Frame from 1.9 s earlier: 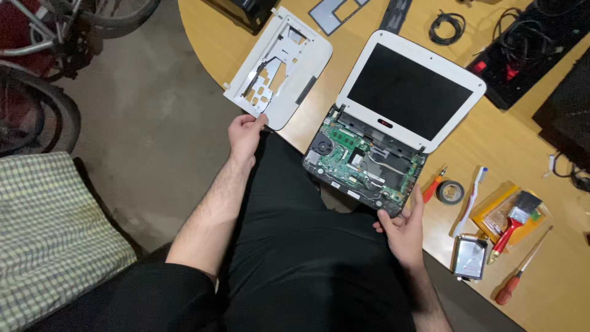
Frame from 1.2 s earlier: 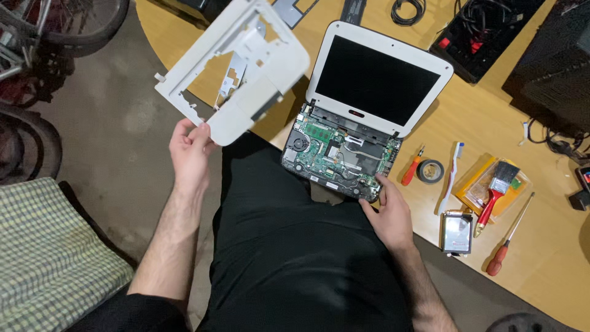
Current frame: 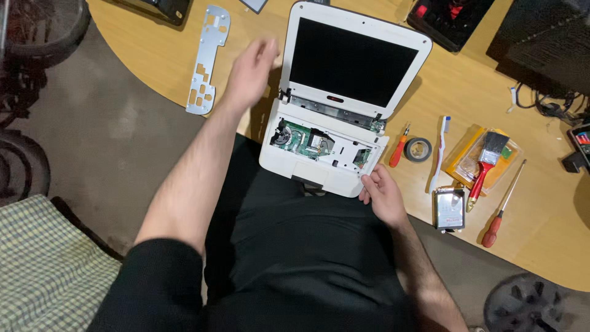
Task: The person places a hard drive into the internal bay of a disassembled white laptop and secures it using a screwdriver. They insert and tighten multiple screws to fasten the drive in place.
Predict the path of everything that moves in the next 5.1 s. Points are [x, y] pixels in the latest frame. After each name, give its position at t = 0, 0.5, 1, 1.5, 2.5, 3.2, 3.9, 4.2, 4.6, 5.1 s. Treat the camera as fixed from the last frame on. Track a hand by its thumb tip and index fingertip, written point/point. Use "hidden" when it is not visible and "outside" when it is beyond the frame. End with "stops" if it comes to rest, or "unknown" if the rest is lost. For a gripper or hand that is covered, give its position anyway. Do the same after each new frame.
white palm rest cover: [320, 150] [317, 153] [318, 154] [321, 150] [416, 172] [404, 121] [323, 140] stops
left hand: [273, 42]/[279, 49] [299, 20]/[297, 49] [267, 129]/[266, 137] [268, 139]/[271, 131] [272, 151]/[277, 147] [266, 143]/[276, 143] [265, 145]/[265, 137] [265, 143]/[266, 132] [271, 143]/[266, 130] [275, 146]/[267, 129]
right hand: [364, 176]/[361, 170] [362, 177]/[360, 180] [365, 176]/[361, 169] [369, 176]/[367, 167] [418, 175]/[419, 170] [430, 166]/[433, 156] [368, 166]/[373, 156] [360, 173]/[377, 156] [356, 177]/[387, 152] [344, 186]/[381, 152]

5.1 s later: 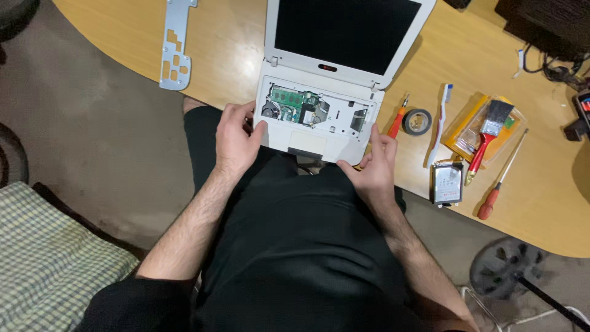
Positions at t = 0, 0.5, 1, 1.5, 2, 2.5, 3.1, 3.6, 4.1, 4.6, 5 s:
left hand: [263, 123]/[254, 104] [263, 119]/[253, 103] [259, 121]/[253, 97] [260, 123]/[255, 97] [254, 128]/[254, 96] [247, 131]/[255, 96] [254, 120]/[253, 96] [254, 117]/[254, 93] [255, 113]/[257, 88] [261, 111]/[264, 71] [262, 104]/[267, 66]
right hand: [339, 164]/[379, 127] [349, 156]/[377, 130] [348, 159]/[377, 129] [345, 162]/[378, 130] [353, 160]/[379, 129] [354, 159]/[377, 127] [355, 156]/[379, 127] [354, 155]/[380, 127] [358, 154]/[382, 122] [355, 144]/[382, 109] [363, 132]/[378, 98]

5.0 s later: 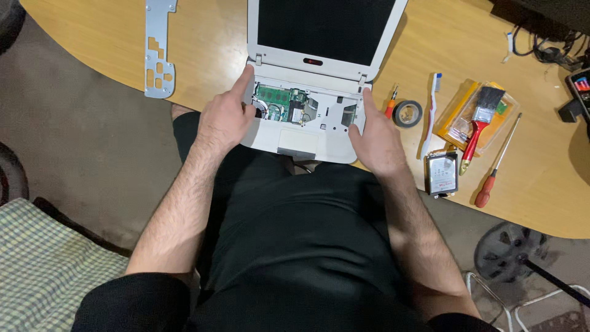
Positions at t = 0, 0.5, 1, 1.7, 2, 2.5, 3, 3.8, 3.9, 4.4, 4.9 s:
white laptop: [312, 69] [313, 67] [309, 95] [302, 110] [301, 114] [301, 117] [303, 123] [293, 108] [294, 108] [293, 110] [292, 113]
white palm rest cover: [304, 112] [306, 110] [304, 143] [300, 160] [300, 163] [299, 165] [299, 170] [293, 154] [294, 154] [294, 156] [294, 159]
left hand: [248, 106]/[251, 67] [246, 68]/[248, 50] [241, 108]/[241, 89] [239, 127]/[239, 101] [239, 128]/[238, 104] [237, 127]/[237, 104] [251, 161]/[234, 113] [249, 156]/[237, 116] [252, 156]/[255, 125] [322, 206]/[324, 166] [328, 205]/[328, 168]
right hand: [352, 127]/[366, 91] [352, 124]/[369, 87] [357, 154]/[379, 109] [363, 125]/[362, 108] [369, 125]/[365, 109] [375, 127]/[370, 106] [371, 135]/[368, 113] [357, 115]/[353, 102] [357, 115]/[354, 104] [348, 121]/[345, 105] [345, 129]/[344, 110]

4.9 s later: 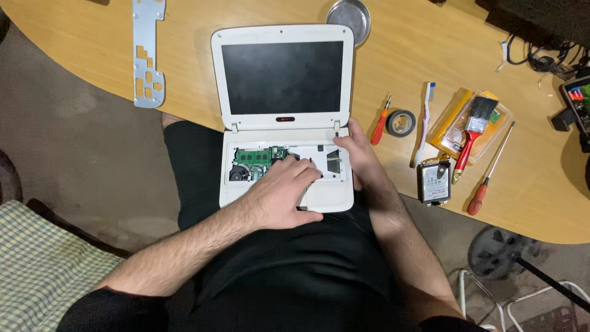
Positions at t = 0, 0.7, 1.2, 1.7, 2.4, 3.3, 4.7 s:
left hand: [320, 217]/[320, 179] [321, 213]/[327, 175] [326, 202]/[329, 169] [321, 211]/[325, 174] [232, 140]/[233, 118] [208, 126]/[204, 118] [222, 144]/[227, 124]
right hand: [338, 137]/[338, 117] [349, 137]/[342, 114] [349, 135]/[342, 115] [338, 129]/[334, 114] [349, 137]/[338, 115] [346, 133]/[341, 118] [350, 143]/[350, 121]

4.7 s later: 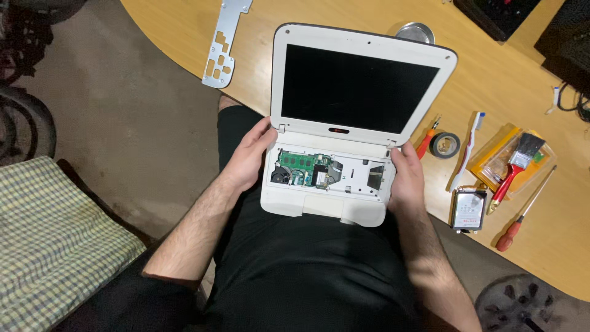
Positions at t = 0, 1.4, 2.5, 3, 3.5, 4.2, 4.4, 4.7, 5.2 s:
white laptop: [338, 132] [343, 137] [344, 131] [343, 131] [344, 111] [344, 88] stops
white palm rest cover: [328, 177] [333, 180] [332, 177] [332, 177] [335, 157] [334, 132] stops
left hand: [276, 131]/[282, 115] [278, 143]/[281, 118] [290, 146]/[281, 114] [289, 144]/[284, 113] [296, 119]/[294, 93] [286, 132]/[289, 128] [282, 137]/[288, 137] [285, 138]/[293, 139] [301, 157]/[285, 136]
right hand: [394, 154]/[396, 135] [404, 156]/[406, 133] [379, 155]/[401, 129] [374, 159]/[395, 131] [380, 132]/[397, 112] [382, 148]/[380, 147] [375, 162]/[370, 160] [376, 158]/[373, 158] [360, 165]/[370, 155]

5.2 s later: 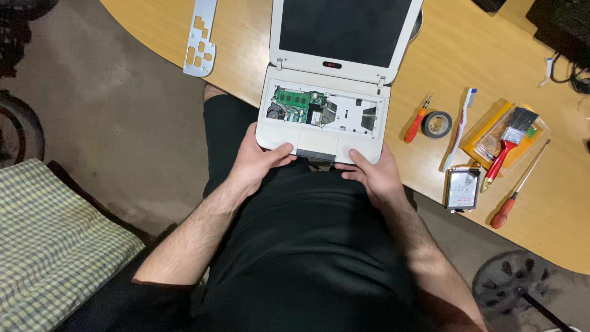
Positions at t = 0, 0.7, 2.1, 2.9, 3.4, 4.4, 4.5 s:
white laptop: [331, 71] [342, 67] [336, 74] [335, 90] [343, 81] [336, 64] [338, 61]
white palm rest cover: [323, 115] [331, 112] [324, 119] [324, 133] [329, 126] [328, 109] [330, 107]
left hand: [290, 145]/[273, 124] [277, 119]/[273, 131] [289, 142]/[283, 105] [294, 99]/[278, 81] [299, 81]/[291, 76] [281, 73]/[274, 66] [283, 70]/[276, 61]
right hand: [350, 149]/[361, 139] [377, 132]/[369, 130] [389, 116]/[379, 107] [358, 110]/[382, 100] [371, 99]/[392, 93] [374, 95]/[402, 80] [372, 91]/[404, 75]

